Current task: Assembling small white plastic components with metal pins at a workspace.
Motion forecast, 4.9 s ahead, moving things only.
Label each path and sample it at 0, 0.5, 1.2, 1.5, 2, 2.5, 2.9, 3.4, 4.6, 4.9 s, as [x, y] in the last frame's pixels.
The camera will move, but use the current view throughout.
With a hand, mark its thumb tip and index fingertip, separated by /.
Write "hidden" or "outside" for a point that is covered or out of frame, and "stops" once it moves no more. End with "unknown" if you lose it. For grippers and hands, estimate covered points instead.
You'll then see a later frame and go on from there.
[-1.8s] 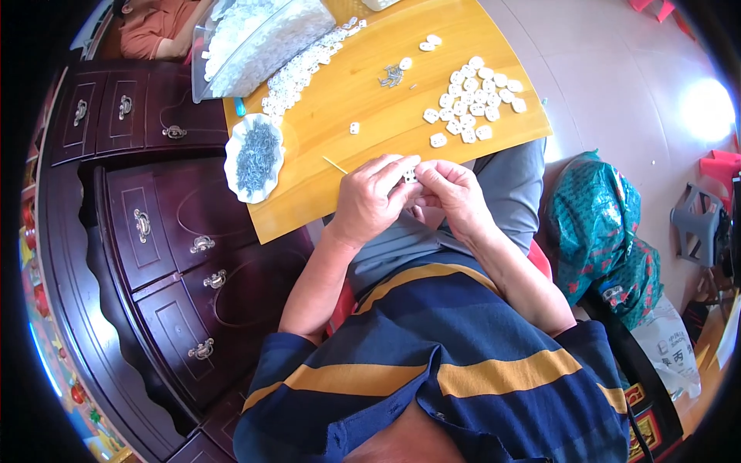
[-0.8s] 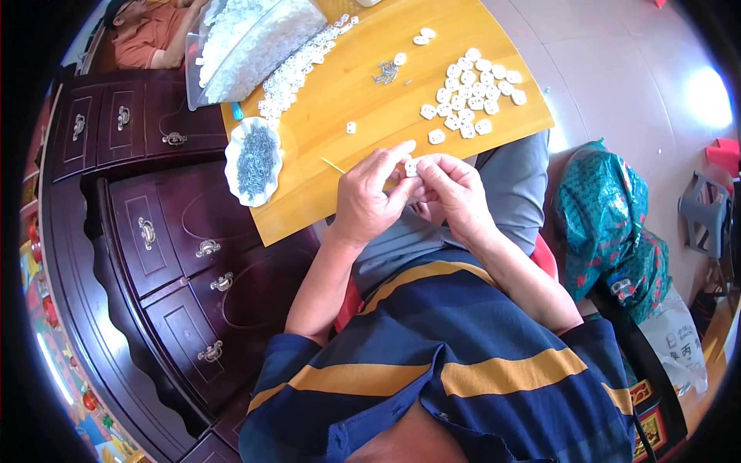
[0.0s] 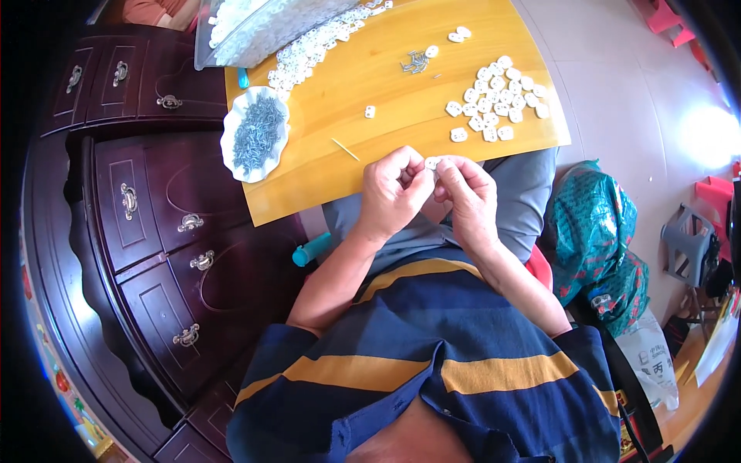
small white plastic piece: [433, 163] [431, 162] [440, 156] [448, 152] [464, 146] [459, 146] [449, 145] stops
small white plastic piece with holes: [431, 163] [428, 163] [429, 165] [405, 145] [394, 130] stops
wooden toothpick: [345, 149] [345, 149] [345, 149] [345, 149] hidden hidden hidden [436, 156] stops
left hand: [427, 169]/[424, 177] [422, 170]/[420, 177] [425, 165]/[422, 173] [400, 150]/[395, 153] [346, 162]/[345, 149] [347, 161]/[342, 159] [393, 158]/[399, 155] [416, 155]/[422, 141] stops
right hand: [443, 163]/[432, 164] [437, 163]/[432, 171] [450, 157]/[439, 163] [458, 148]/[447, 159] [473, 145]/[459, 152] [468, 146]/[455, 153] [459, 148]/[445, 150] [458, 150]/[442, 151] [460, 148]/[447, 154] [458, 148]/[447, 156]

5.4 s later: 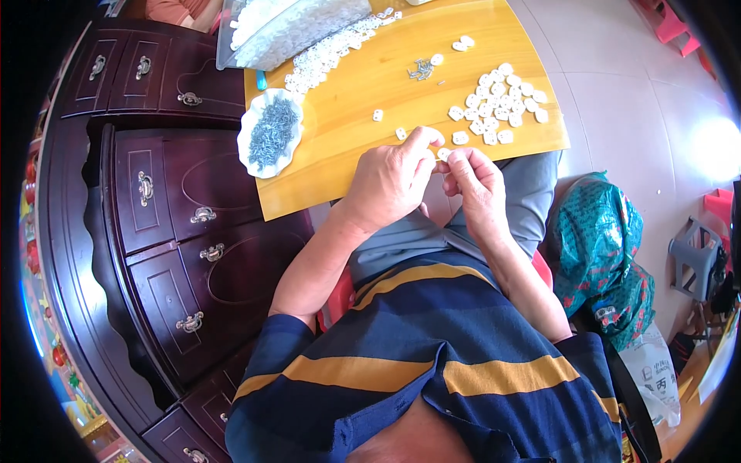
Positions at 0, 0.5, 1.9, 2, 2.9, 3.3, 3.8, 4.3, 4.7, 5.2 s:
small white plastic piece: [443, 154] [444, 155] [456, 134] [453, 135] [441, 144] [442, 142] [440, 141] [426, 129] [404, 133] [411, 147]
wooden toothpick: [437, 161] [437, 162] hidden hidden hidden hidden hidden hidden [365, 130] [365, 130]
left hand: [426, 156]/[432, 146] [422, 160]/[432, 148] [350, 166]/[354, 161] [349, 165]/[353, 160] [445, 88]/[440, 89] [447, 81]/[443, 81] [450, 75]/[445, 79] [368, 123]/[367, 125] [368, 169]/[367, 166] [375, 174]/[376, 172]
right hand: [454, 155]/[444, 162] [455, 154]/[444, 161] [463, 133]/[461, 140] [460, 134]/[459, 142] [447, 147]/[454, 148] [448, 144]/[456, 145] [446, 145]/[454, 146] [433, 135]/[444, 138] [408, 136]/[411, 130] [406, 143]/[413, 135]

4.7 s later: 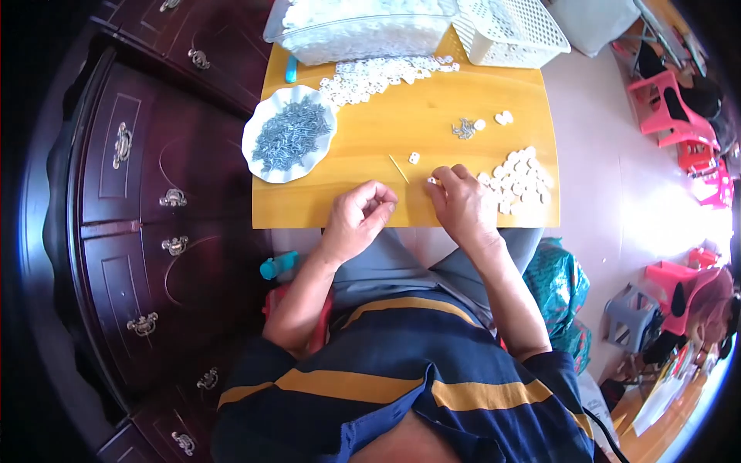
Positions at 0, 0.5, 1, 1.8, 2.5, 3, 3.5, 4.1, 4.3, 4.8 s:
small white plastic piece: [432, 181] [436, 196] [440, 211] [446, 224] [446, 224] [461, 218] [468, 215] [471, 213] [471, 214] [464, 218]
small white plastic piece with holes: [444, 187] [444, 187] [444, 187] [444, 187] [444, 187] [444, 187] [455, 191] [454, 196] [456, 200] [462, 209]
small metal pin: hidden hidden [430, 213] [444, 225] [443, 226] [454, 217] [463, 213] [466, 212] [466, 212] [460, 214]
left hand: [389, 205]/[390, 202] [394, 211]/[396, 210] [424, 219]/[427, 211] [438, 218]/[443, 204] [438, 219]/[445, 203] [439, 207]/[444, 193] [452, 191]/[448, 188] [448, 197]/[445, 195] [451, 202]/[451, 197] [457, 211]/[460, 202]
right hand: [435, 185]/[438, 180] [430, 191]/[438, 184] [447, 209]/[446, 210] [450, 224]/[447, 222] [447, 226]/[446, 223] [462, 220]/[460, 216] [474, 217]/[470, 212] [476, 215]/[472, 211] [476, 215]/[473, 212] [469, 219]/[466, 217]

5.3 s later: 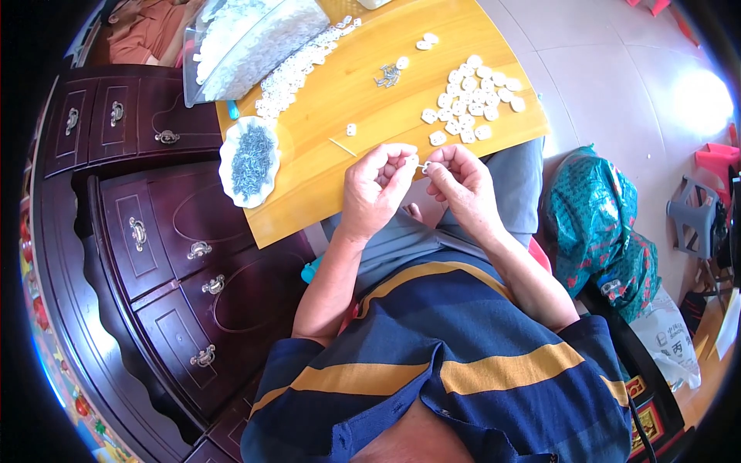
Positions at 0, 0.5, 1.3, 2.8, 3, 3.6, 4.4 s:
left hand: [411, 164]/[411, 153] [412, 165]/[411, 152] [412, 163]/[412, 153] [416, 165]/[417, 153] [417, 166]/[420, 154] [423, 177]/[423, 150] [418, 175]/[421, 156]

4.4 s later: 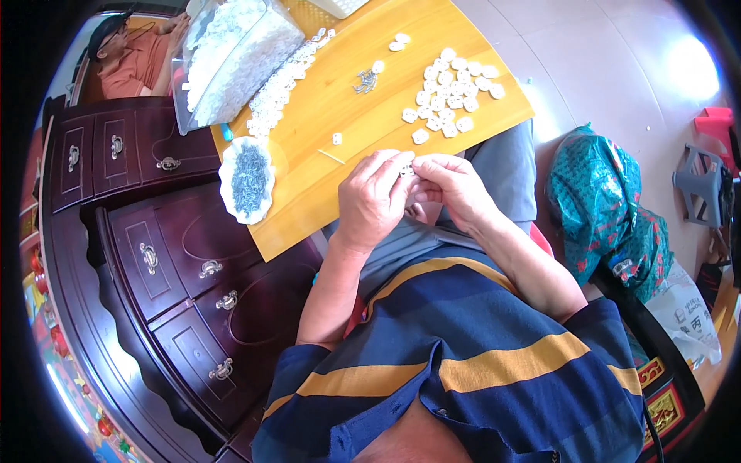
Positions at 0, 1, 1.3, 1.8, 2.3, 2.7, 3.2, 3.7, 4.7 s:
small white plastic piece: [409, 171] [451, 137] [465, 126] hidden hidden hidden hidden hidden hidden
small white plastic piece with holes: [406, 171] [451, 137] [465, 126] hidden hidden hidden hidden hidden hidden
left hand: [406, 173]/[406, 155] [407, 164]/[401, 139] [380, 115]/[373, 93] [389, 111]/[383, 92] [390, 100]/[389, 109] [396, 102]/[389, 106] [380, 138]/[371, 141] [360, 140]/[358, 143] [311, 160]/[327, 166]
right hand: [418, 161]/[408, 169] [434, 145]/[426, 157] [467, 110]/[470, 122] [473, 104]/[481, 112] [470, 101]/[477, 101] [442, 82]/[444, 75] [387, 121]/[399, 138] [378, 131]/[385, 137] [382, 77]/[382, 75]

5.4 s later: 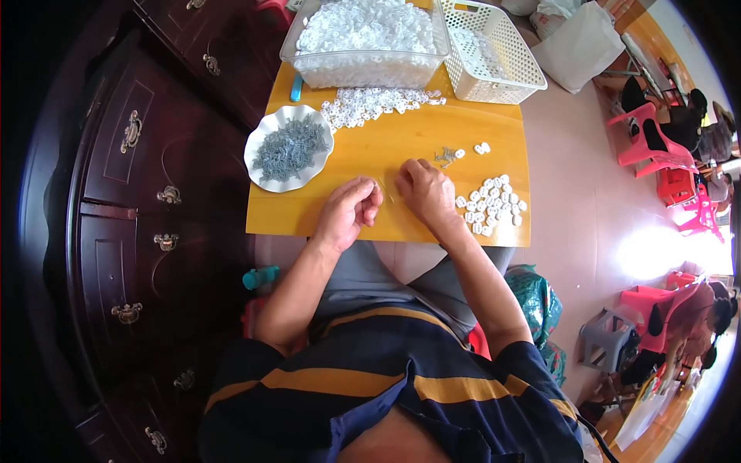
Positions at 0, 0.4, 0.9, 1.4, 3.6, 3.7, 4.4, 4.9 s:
left hand: [367, 181]/[374, 192] [391, 190]/[394, 201] [429, 214]/[422, 216] [435, 223]/[428, 223] [428, 222]/[428, 220] unknown
right hand: [401, 178]/[407, 174] [422, 193]/[426, 198] [432, 222]/[431, 222] [434, 228]/[431, 227] [442, 228]/[441, 227] stops

